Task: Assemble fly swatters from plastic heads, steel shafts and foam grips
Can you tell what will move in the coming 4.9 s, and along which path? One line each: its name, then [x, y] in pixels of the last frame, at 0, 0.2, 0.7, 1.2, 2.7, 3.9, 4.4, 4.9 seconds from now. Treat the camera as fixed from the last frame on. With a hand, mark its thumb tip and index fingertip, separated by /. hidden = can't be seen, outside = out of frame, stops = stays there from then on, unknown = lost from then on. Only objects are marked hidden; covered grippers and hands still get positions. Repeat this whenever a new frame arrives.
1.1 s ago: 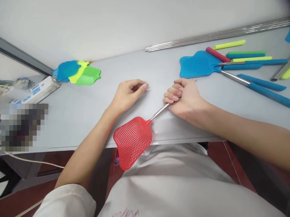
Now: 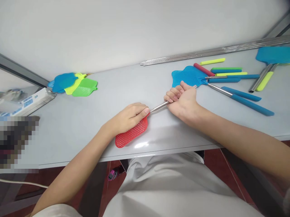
red fly swatter head with steel shaft: [135, 130] [138, 132] [139, 134] [137, 132] [137, 106] [136, 98] [118, 92] [118, 93]
left hand: [150, 111]/[141, 121] [152, 112]/[145, 121] [155, 113]/[149, 121] [155, 113]/[149, 122] [136, 95]/[144, 95] [123, 85]/[128, 88] [104, 81]/[109, 83] [105, 83]/[109, 86]
right hand: [181, 81]/[183, 94] [183, 79]/[184, 92] [188, 71]/[186, 91] [186, 73]/[184, 94] [191, 71]/[191, 86] [185, 73]/[188, 83] [189, 66]/[190, 65] unknown

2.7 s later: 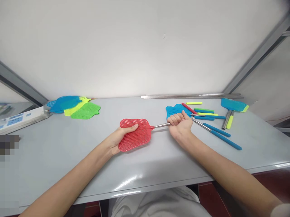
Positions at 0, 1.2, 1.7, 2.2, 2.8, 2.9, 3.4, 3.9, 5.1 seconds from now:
red fly swatter head with steel shaft: [138, 134] [138, 127] [124, 120] [124, 122] [122, 121] [122, 121] [121, 122] [112, 125] [98, 132]
red foam grip: [189, 108] [189, 108] hidden hidden [185, 103] [186, 100] [183, 98] [163, 115] [163, 120]
left hand: [140, 125]/[146, 125] [130, 116]/[133, 118] [115, 111]/[118, 112] [115, 112]/[118, 115] [114, 111]/[117, 112] [114, 111]/[117, 113] [114, 111]/[117, 113] [107, 114]/[102, 114] [129, 126]/[129, 128]
right hand: [182, 110]/[183, 121] [177, 110]/[180, 118] [180, 104]/[180, 103] unknown

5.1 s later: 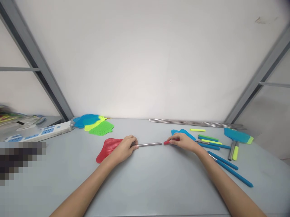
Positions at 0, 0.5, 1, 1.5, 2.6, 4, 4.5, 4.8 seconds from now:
red fly swatter head with steel shaft: [112, 148] [112, 147] [113, 146] [113, 148] [107, 154] stops
red foam grip: [169, 142] [169, 140] [170, 139] hidden [169, 145] [169, 150] stops
left hand: [138, 145]/[138, 148] [138, 143]/[137, 147] [138, 143]/[138, 146] [138, 143]/[138, 146] [143, 148]/[142, 156] stops

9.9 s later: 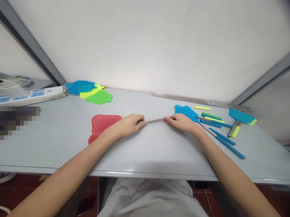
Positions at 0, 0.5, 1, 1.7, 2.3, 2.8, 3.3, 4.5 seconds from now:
red fly swatter head with steel shaft: [105, 125] [104, 125] [104, 126] [106, 125] [110, 129] [111, 126] [113, 128] [114, 127]
red foam grip: [167, 120] [167, 120] [167, 122] [167, 123] [160, 129] [160, 126] [159, 129] [158, 129]
left hand: [147, 122]/[143, 127] [147, 122]/[142, 127] [146, 124]/[142, 128] [148, 125]/[144, 130] [154, 130]/[148, 134] [151, 126]/[143, 132] [152, 131]/[145, 134] [153, 131]/[147, 134]
right hand: [166, 117]/[173, 127] [165, 117]/[171, 127] [166, 120]/[169, 126] [165, 121]/[167, 128] [157, 126]/[163, 134] [162, 127]/[165, 132] [160, 130]/[167, 136] [159, 129]/[166, 137]

